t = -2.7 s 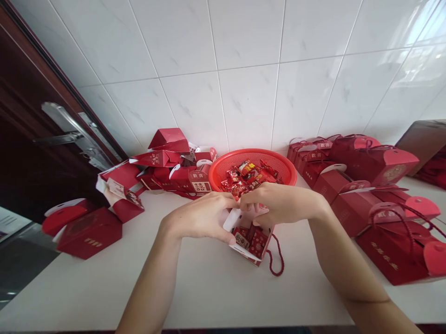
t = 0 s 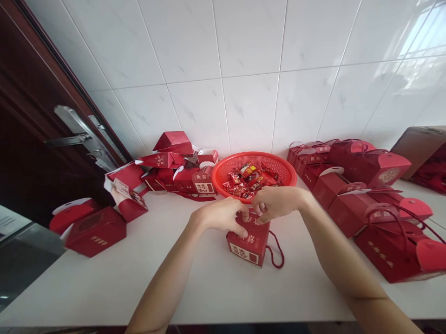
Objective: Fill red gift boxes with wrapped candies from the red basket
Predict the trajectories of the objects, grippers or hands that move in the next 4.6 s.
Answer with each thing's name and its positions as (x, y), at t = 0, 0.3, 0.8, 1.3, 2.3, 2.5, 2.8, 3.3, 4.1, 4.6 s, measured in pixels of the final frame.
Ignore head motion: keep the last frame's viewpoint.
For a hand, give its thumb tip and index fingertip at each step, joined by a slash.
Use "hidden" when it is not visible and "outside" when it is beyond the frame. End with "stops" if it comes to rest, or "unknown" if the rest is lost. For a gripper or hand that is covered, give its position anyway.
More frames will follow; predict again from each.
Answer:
red gift box with rope handles and white label: (249, 239) (249, 240) (251, 241) (253, 241) (255, 236) (260, 232) (263, 224) (272, 219) outside outside
left hand: (247, 238)/(243, 226) (249, 242)/(243, 227) (251, 242)/(244, 226) (239, 233)/(245, 220) (264, 211)/(266, 180) (266, 212)/(267, 179) (262, 200)/(260, 169) (272, 203)/(257, 202) (299, 254)/(305, 248) (297, 252)/(304, 256)
right hand: (260, 222)/(259, 220) (276, 231)/(278, 231) (283, 231)/(283, 230) (271, 233)/(265, 230) (246, 207)/(248, 209) (249, 194)/(248, 197) (255, 185)/(258, 191) (259, 172)/(267, 181) outside outside

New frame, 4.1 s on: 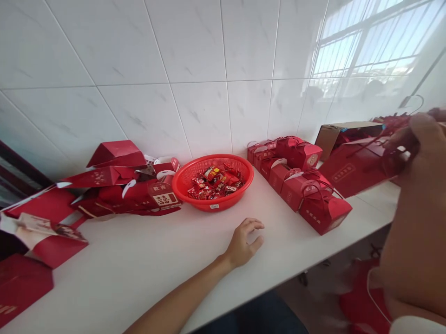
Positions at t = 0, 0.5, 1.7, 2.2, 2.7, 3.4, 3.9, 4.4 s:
red gift box with rope handles and white label: (355, 167) (358, 199) (335, 191) stops
red gift box with round gold emblem: (21, 286) (21, 286) (21, 286) (1, 295) (98, 268) (209, 238) (209, 243) (210, 248)
left hand: (261, 238)/(265, 231) (260, 237)/(266, 238) (243, 229)/(249, 232) outside unknown
right hand: (404, 122)/(417, 131) (350, 167)/(364, 170) (267, 201)/(266, 202) (215, 256)/(211, 262) (215, 255)/(212, 257) (227, 215)/(222, 211) (223, 230)/(219, 206) (229, 222)/(215, 224)

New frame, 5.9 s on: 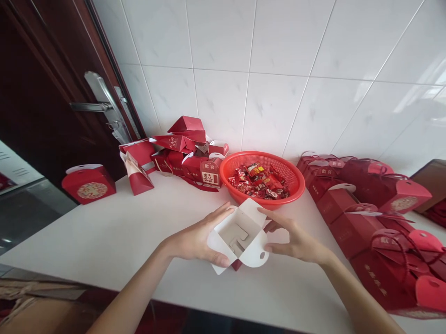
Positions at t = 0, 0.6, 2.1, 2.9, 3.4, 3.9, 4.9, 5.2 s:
red gift box with round gold emblem: (240, 238) (252, 233) (266, 213) stops
left hand: (233, 270)/(244, 210) (241, 254)/(243, 199) (243, 192)/(249, 182) (256, 171)/(258, 164) (259, 175)/(258, 169) (258, 167)/(250, 175) (259, 165)/(257, 164) (258, 167)/(259, 166)
right hand: (265, 249)/(257, 208) (272, 248)/(263, 218) (260, 180)/(258, 179) (258, 179)/(263, 164) (269, 163)/(275, 169) (276, 160)/(279, 166) (267, 168)/(272, 170) (269, 166)/(273, 170)

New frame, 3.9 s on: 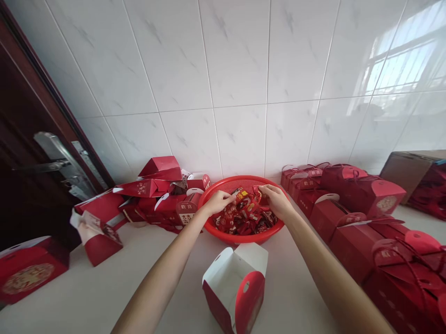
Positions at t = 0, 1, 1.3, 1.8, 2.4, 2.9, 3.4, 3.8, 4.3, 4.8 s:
bunch of red wrapped candies: (262, 197) (253, 198) (254, 197) (255, 197) (255, 196) (255, 197) (254, 196) (251, 197) (256, 194) (256, 195)
left hand: (240, 196)/(235, 206) (240, 195)/(238, 194) (240, 197)/(241, 195) (230, 206)/(237, 201) (231, 197)/(234, 197) (235, 196)/(235, 194) (241, 200)/(240, 193) (240, 198)/(242, 193) (228, 216)/(235, 215) (230, 225)/(243, 216)
right hand: (256, 187)/(261, 191) (247, 199)/(254, 198) (249, 196)/(255, 198) (250, 195)/(256, 197) (249, 194)/(256, 197) (250, 194)/(255, 195) (250, 195)/(253, 194) (248, 196)/(252, 197) (253, 192)/(257, 193) (253, 192)/(257, 192)

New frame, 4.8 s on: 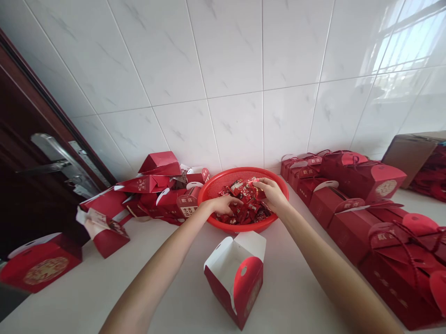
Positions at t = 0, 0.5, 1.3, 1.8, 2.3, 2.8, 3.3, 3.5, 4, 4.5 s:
red gift box with round gold emblem: (235, 279) (235, 279) (235, 279) (235, 279) (235, 279) (235, 279) (232, 267) (232, 276) (229, 278) (228, 275)
bunch of red wrapped candies: (254, 186) (254, 186) (242, 186) (239, 192) (244, 204) (244, 201) (231, 211) (226, 235) (221, 233) (216, 261)
small red wrapped candy: hidden (236, 199) (221, 187) (221, 194) (221, 216) (224, 281) (224, 281) hidden hidden hidden
left hand: (230, 216)/(242, 207) (238, 203)/(239, 199) (225, 189)/(222, 181) (225, 196)/(228, 185) (222, 216)/(229, 201) (224, 242)/(229, 244) (213, 237)/(214, 242) (212, 243)/(215, 244) (211, 261)/(219, 242) (209, 263)/(221, 243)
right hand: (250, 183)/(254, 183) (251, 182)/(254, 183) (233, 180)/(238, 186) (231, 186)/(239, 186) (235, 209)/(238, 194) (233, 205)/(240, 191) (222, 212)/(231, 203) (220, 230)/(224, 222) (219, 236)/(217, 235) (216, 235)/(212, 243)

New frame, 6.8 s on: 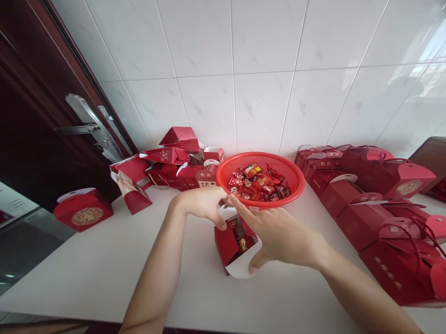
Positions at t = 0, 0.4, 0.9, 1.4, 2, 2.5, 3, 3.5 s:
red gift box with round gold emblem: (237, 244) (237, 248) (241, 254) (246, 251) (258, 255) (384, 238) outside outside
right hand: (248, 271)/(227, 200) (250, 273)/(237, 235) (250, 247)/(252, 235) (250, 245)/(252, 231) (252, 261)/(252, 233) (387, 252)/(389, 211) outside outside

